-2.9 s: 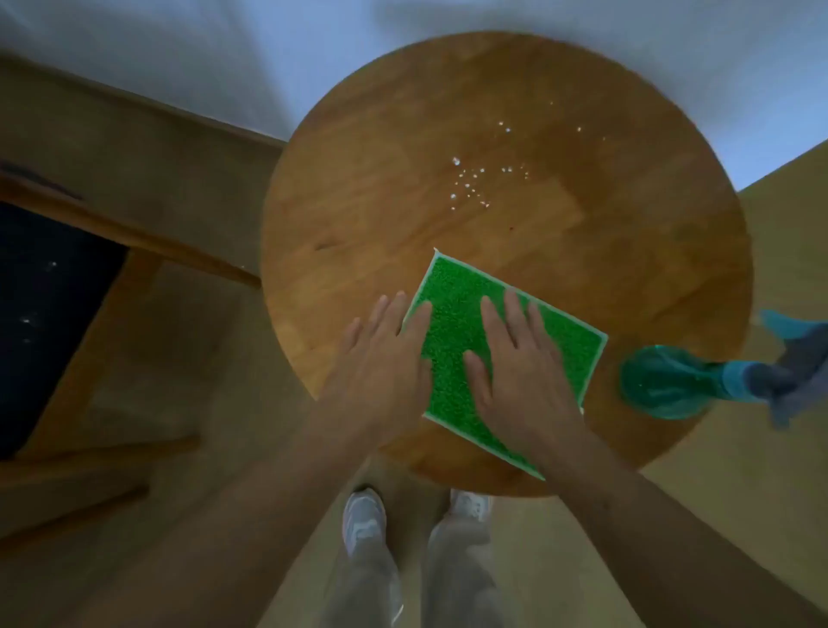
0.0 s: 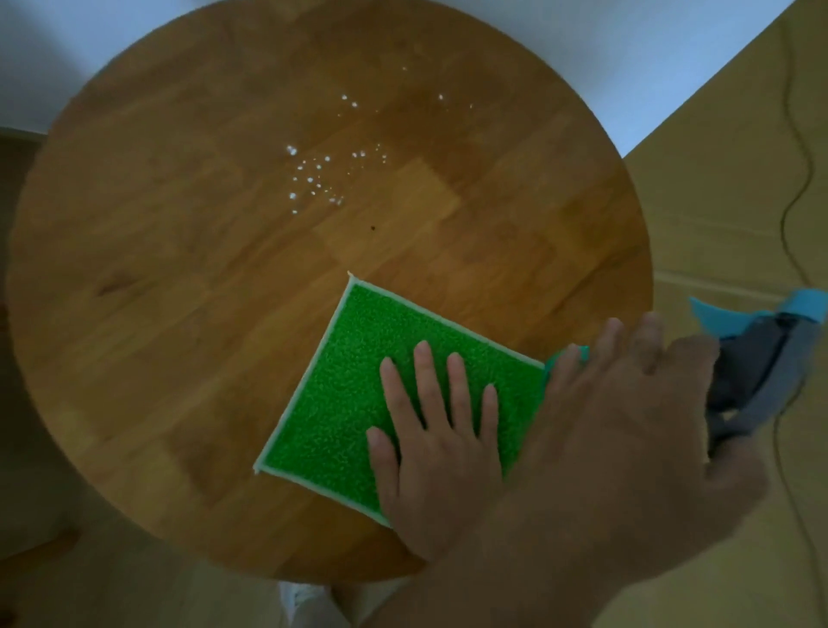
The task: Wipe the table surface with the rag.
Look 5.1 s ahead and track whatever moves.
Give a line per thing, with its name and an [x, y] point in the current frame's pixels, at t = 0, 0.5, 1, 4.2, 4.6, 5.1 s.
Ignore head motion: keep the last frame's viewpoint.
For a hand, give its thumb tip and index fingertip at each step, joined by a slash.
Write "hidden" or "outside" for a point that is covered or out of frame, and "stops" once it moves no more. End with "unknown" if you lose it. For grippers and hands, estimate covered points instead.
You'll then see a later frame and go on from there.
green rag with white trim: [404, 408] [434, 400] [592, 353] [185, 321] [219, 243] [311, 180]
green spray bottle with grey nozzle: [718, 382] [672, 399] [619, 246] [550, 347] stops
right hand: [375, 417]/[391, 346] [420, 414]/[444, 348] [526, 357]/[539, 316] [281, 418]/[309, 344] unknown

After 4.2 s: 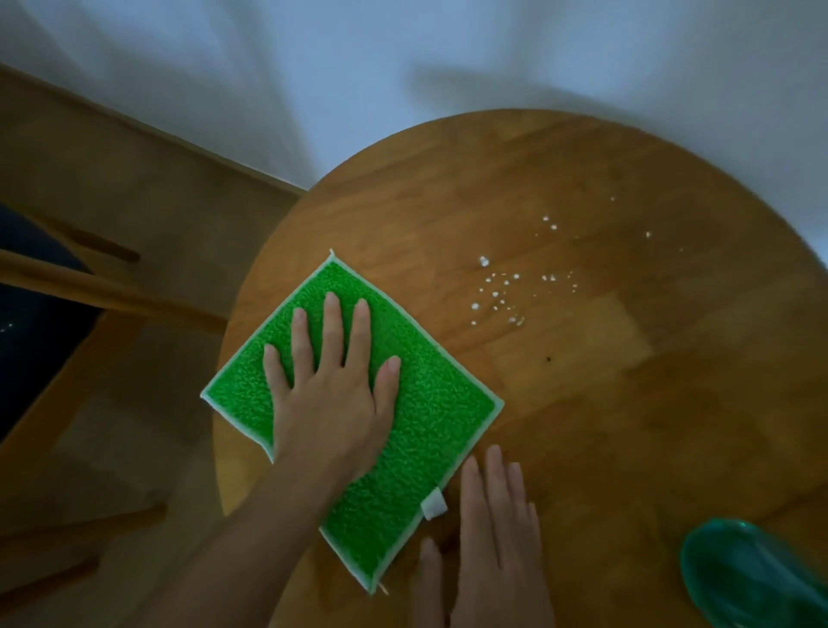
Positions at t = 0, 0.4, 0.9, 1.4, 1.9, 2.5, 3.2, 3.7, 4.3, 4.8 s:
green rag with white trim: [356, 414] [399, 339] [494, 294] [534, 331] [566, 276] [680, 298] [695, 255] [536, 196] [384, 225] [461, 188]
left hand: [388, 356]/[353, 295] [450, 294]/[413, 233] [562, 274]/[538, 210] [596, 333]/[593, 280] [629, 271]/[613, 212] [425, 242]/[396, 199] [409, 243]/[392, 207] [405, 238]/[391, 212] [295, 181]/[310, 160] [221, 245]/[231, 219]

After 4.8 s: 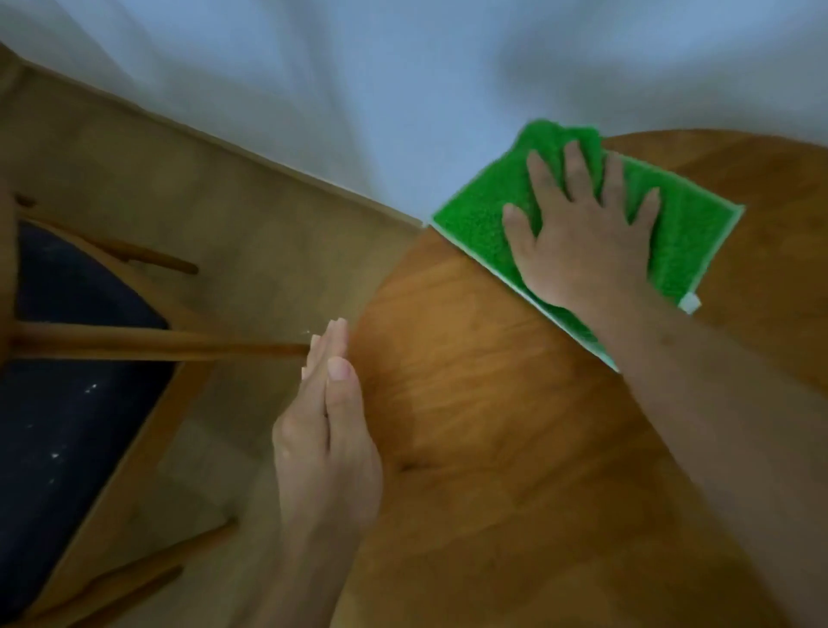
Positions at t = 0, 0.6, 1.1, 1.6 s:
green rag with white trim: [593, 240] [453, 389] [445, 613] [487, 297]
left hand: [332, 364]/[333, 315] [292, 427]/[304, 371] [264, 427]/[277, 372] [268, 459]/[272, 398]
right hand: [512, 203]/[541, 152] [369, 401]/[365, 323] outside/[315, 599] [399, 283]/[418, 223]

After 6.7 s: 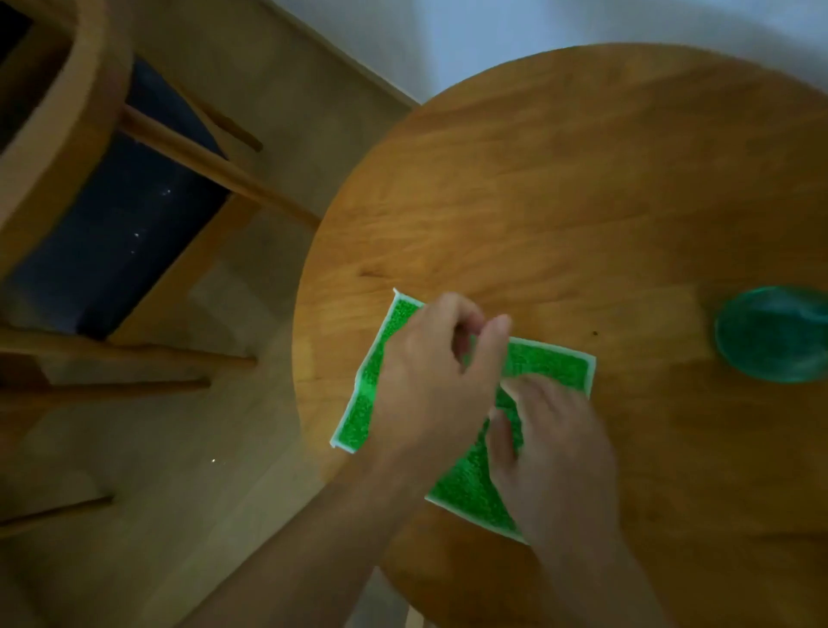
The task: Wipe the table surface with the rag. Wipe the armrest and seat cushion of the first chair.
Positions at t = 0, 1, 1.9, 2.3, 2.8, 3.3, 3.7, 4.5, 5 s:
green rag with white trim: [463, 414] [210, 338] outside outside outside outside outside [15, 166] outside
left hand: [503, 317]/[483, 343] [147, 367]/[137, 360] outside outside outside outside outside outside outside
right hand: [494, 420]/[505, 388] [263, 339]/[249, 274] outside outside outside outside outside outside/[3, 164] outside

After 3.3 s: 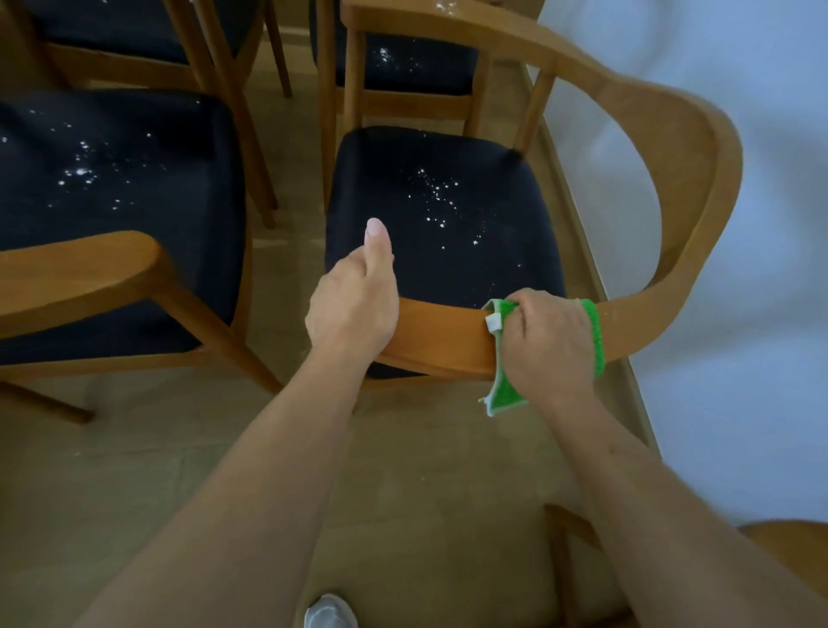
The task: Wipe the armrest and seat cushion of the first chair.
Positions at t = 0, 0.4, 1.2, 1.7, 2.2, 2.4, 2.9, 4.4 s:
green rag with white trim: [543, 347] [523, 350] [595, 336] [543, 344] [636, 318] [632, 323] [663, 293] [688, 137]
left hand: [367, 224]/[395, 255] [387, 248]/[399, 296] [390, 259]/[404, 305] [402, 266]/[401, 313] [587, 321]/[578, 312] [586, 313]/[585, 309] [621, 328]/[605, 305] [721, 139]/[699, 159]
right hand: [514, 302]/[507, 321] [496, 305]/[482, 316] [575, 282]/[578, 319] [522, 307]/[509, 326] [634, 291]/[603, 288] [627, 298]/[633, 276] [691, 263]/[668, 262] [673, 89]/[677, 122]

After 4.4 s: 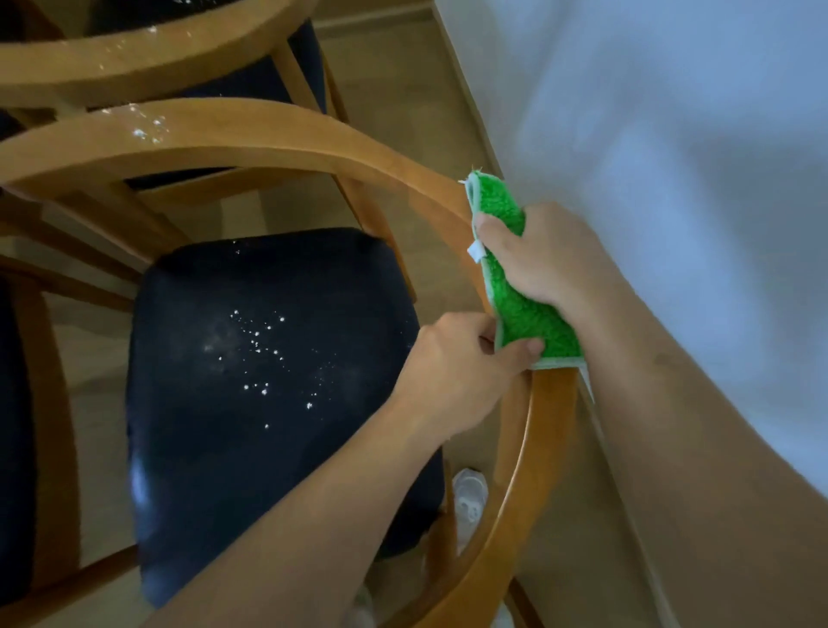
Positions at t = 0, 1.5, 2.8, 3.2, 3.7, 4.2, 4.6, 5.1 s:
green rag with white trim: [524, 274] [497, 472] [582, 333] [501, 230] [459, 220] [329, 164] [339, 169] [217, 131]
left hand: [538, 330]/[516, 354] [417, 405]/[425, 439] [521, 235]/[519, 253] [505, 252]/[502, 238] [485, 221]/[453, 238] [390, 235]/[388, 256] [299, 168]/[302, 187] [183, 164]/[199, 179]
right hand: [483, 211]/[511, 242] [439, 531]/[491, 546] [529, 272]/[538, 277] [438, 183]/[441, 216] [416, 220]/[418, 198] [308, 178]/[283, 98] [296, 163]/[292, 105] [147, 156]/[120, 91]

